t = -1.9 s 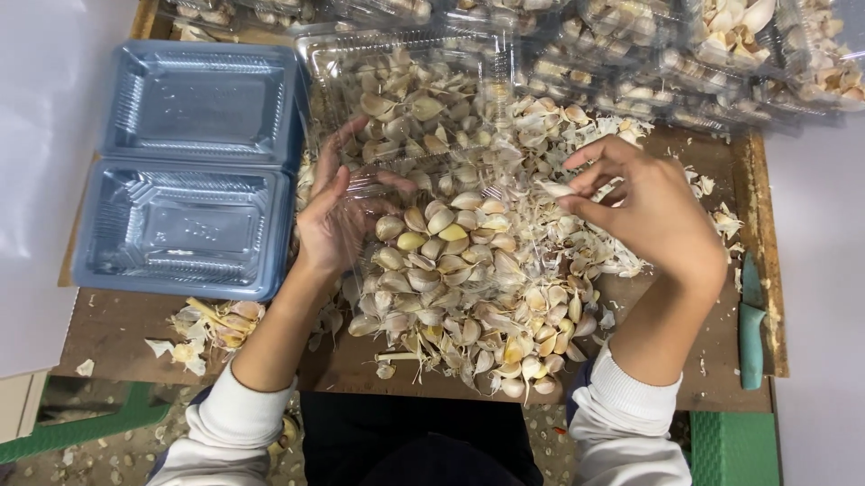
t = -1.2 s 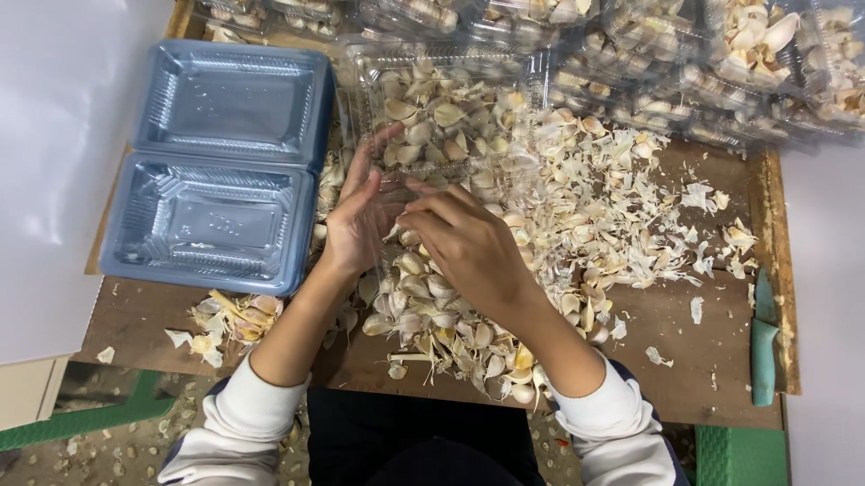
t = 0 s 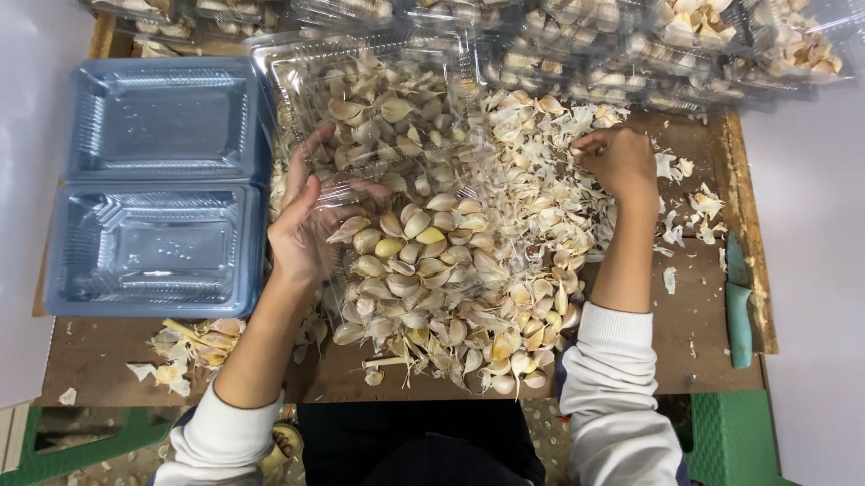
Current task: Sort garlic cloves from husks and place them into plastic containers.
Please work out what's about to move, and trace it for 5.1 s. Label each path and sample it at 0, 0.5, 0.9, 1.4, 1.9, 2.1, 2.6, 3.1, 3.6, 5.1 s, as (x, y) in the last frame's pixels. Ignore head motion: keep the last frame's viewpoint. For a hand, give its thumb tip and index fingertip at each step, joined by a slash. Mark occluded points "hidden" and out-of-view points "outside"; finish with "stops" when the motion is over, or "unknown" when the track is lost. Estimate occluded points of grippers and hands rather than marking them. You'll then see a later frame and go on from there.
whitish garlic clove: hidden (592, 149) (590, 143) (407, 215) (370, 223) hidden hidden hidden hidden hidden
small pale garlic clove: hidden hidden hidden hidden hidden hidden hidden (580, 177) (597, 166) hidden
right hand: (583, 166)/(575, 153) (591, 164)/(590, 154) (598, 159)/(587, 135) (414, 215)/(418, 200) (367, 233)/(375, 216) (435, 202)/(435, 190) (596, 168)/(591, 162) (583, 182)/(582, 173) (595, 182)/(585, 158) (516, 173)/(516, 172)

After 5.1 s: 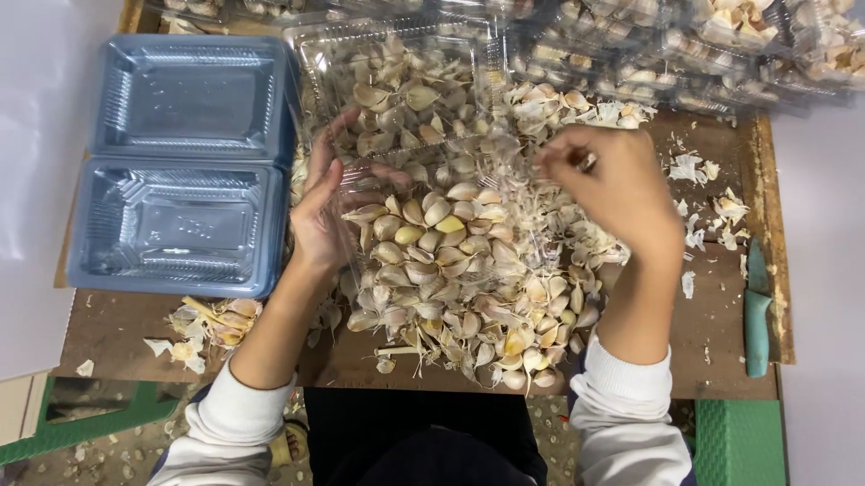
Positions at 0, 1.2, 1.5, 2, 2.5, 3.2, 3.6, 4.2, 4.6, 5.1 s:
yellowish garlic clove: hidden hidden (578, 176) (592, 170) (472, 195) (374, 250) stops
small white garlic clove: hidden hidden hidden hidden hidden hidden hidden (596, 152) (609, 146) (578, 161)
right hand: (542, 162)/(542, 162) (572, 190)/(576, 178) (584, 188)/(581, 166) (599, 176)/(586, 160) (486, 195)/(475, 181) (393, 239)/(373, 240) (545, 169)/(538, 161) (599, 166)/(598, 155) (618, 148)/(610, 143) (589, 176)/(573, 144)

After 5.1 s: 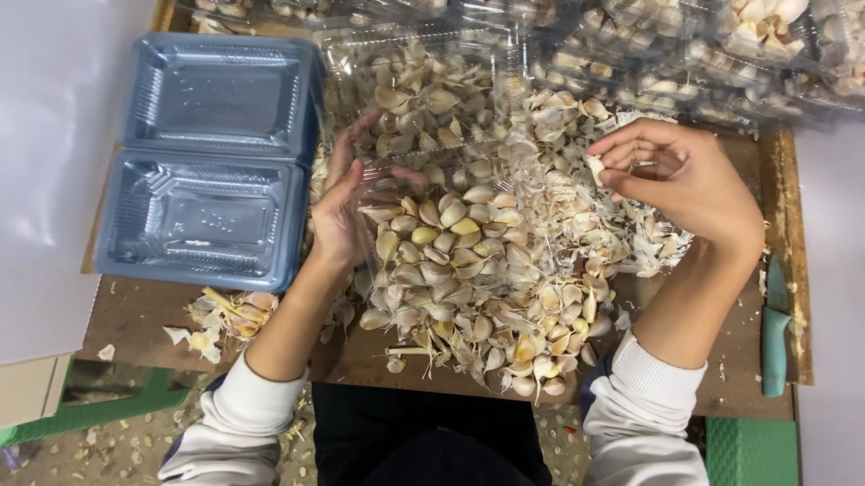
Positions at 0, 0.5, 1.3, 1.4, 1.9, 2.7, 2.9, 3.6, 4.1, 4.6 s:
small white garlic clove: (596, 169) (430, 257) (450, 247) hidden hidden hidden hidden hidden hidden hidden
small cream garlic clove: hidden hidden hidden hidden (566, 163) (597, 160) (605, 170) (418, 262) (396, 260) hidden
right hand: (606, 184)/(591, 152) (430, 273)/(426, 252) (457, 255)/(454, 245) (507, 229)/(501, 222) (580, 167)/(572, 159) (605, 174)/(598, 152) (608, 188)/(603, 172) (420, 274)/(422, 269) (399, 268)/(402, 266) (610, 164)/(608, 164)

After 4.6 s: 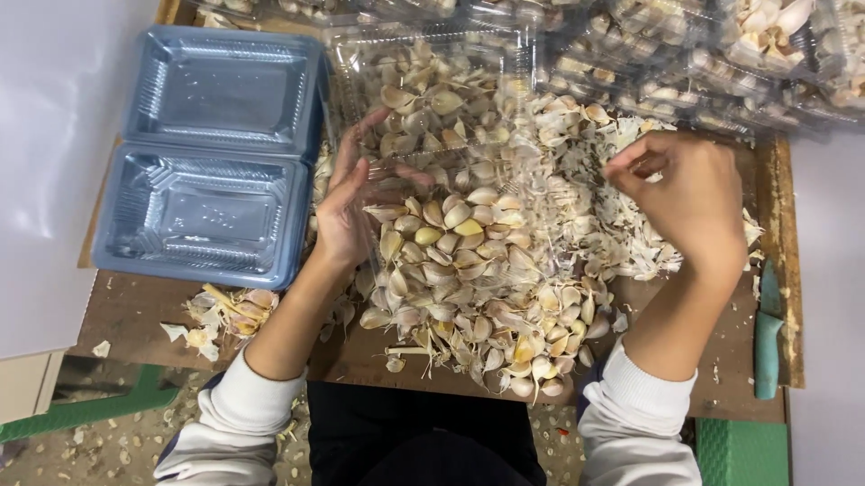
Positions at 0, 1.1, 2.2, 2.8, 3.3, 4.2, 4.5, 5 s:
clear plastic clamshell container with garlic: (439, 175) (438, 171) (441, 168) (440, 173) (442, 174) (473, 252) (476, 265) (690, 247)
cream and tan garlic clove: hidden hidden (614, 122) (435, 254) hidden hidden hidden hidden
left hand: (363, 159)/(385, 111) (357, 153)/(379, 106) (361, 153)/(385, 111) (353, 151)/(379, 107) (347, 151)/(381, 111) (371, 185)/(426, 141) (410, 212)/(431, 150) (447, 166)/(462, 148)
right hand: (614, 166)/(611, 166) (605, 132)/(607, 131) (640, 126)/(640, 126) (452, 265)/(457, 256) (574, 132)/(498, 170) (572, 227)/(529, 221) (577, 238)/(515, 219) (798, 284)/(720, 252)

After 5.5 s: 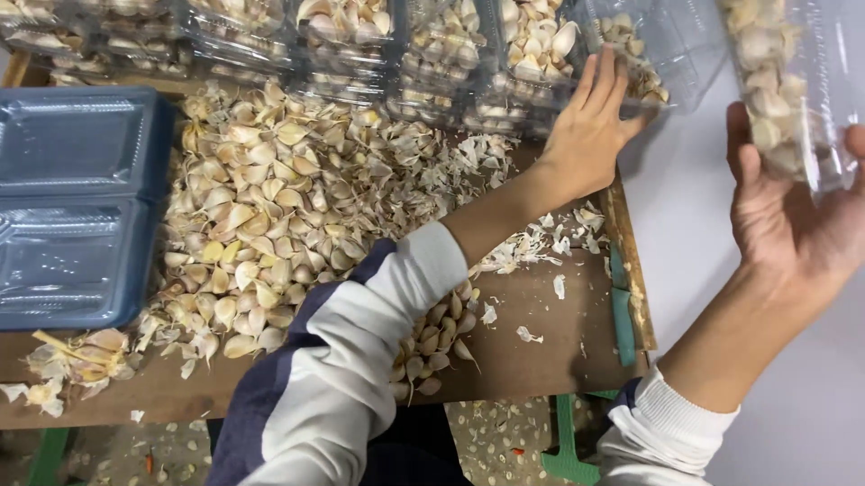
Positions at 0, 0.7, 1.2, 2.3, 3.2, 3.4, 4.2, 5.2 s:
clear plastic clamshell container with garlic: (791, 74) (774, 30) (764, 45) (837, 48) (652, 50) (646, 42) (633, 40) (359, 62)
left hand: (603, 144)/(658, 109) (618, 133)/(640, 57) (577, 143)/(573, 59) (671, 40)/outside (587, 125)/(588, 87) (582, 124)/(593, 75) (506, 100)/(529, 89) (124, 205)/(90, 190)
right hand: (848, 131)/(791, 90) (844, 59)/(782, 44) (835, 62)/(774, 42) outside/(856, 37) (700, 51)/(690, 62) (697, 40)/(677, 56) (711, 50)/(691, 81) (282, 239)/(264, 244)

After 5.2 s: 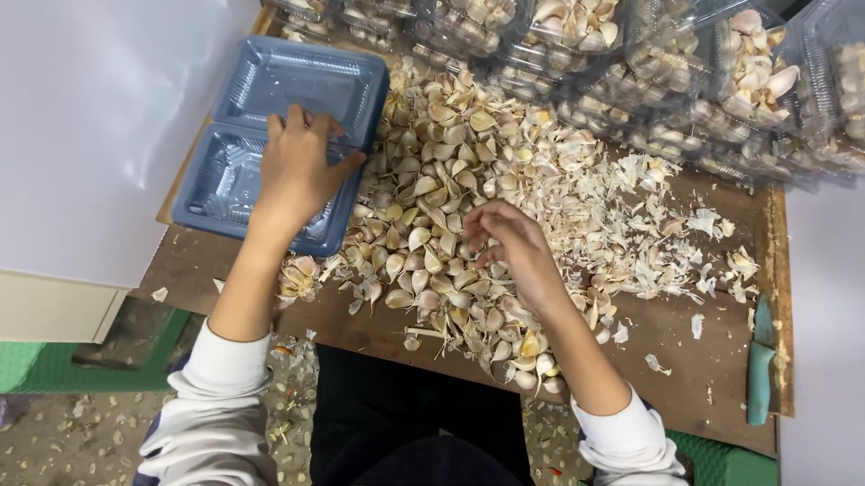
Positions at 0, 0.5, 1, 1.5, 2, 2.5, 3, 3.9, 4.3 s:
empty clear plastic clamshell container: (284, 138) (287, 141) (307, 127) (444, 153) (374, 87) (335, 92) (350, 108) (407, 139) (364, 113)
plump beige garlic clove: hidden hidden hidden hidden hidden (461, 179) (457, 187) (457, 174) (421, 137)
left hand: (354, 159)/(333, 141) (347, 159)/(335, 151) (342, 135)/(345, 146) (315, 72)/(293, 56) (323, 115)/(330, 54) (272, 93)/(273, 35) (297, 94)/(295, 47) (345, 116)/(364, 78) (294, 96)/(312, 56)
right hand: (487, 220)/(465, 221) (388, 232)/(369, 201) (368, 174)/(357, 130) (518, 154)/(523, 114) (529, 146)/(511, 142) (437, 194)/(466, 149) (452, 200)/(462, 169) (456, 197)/(454, 181) (498, 187)/(480, 176)

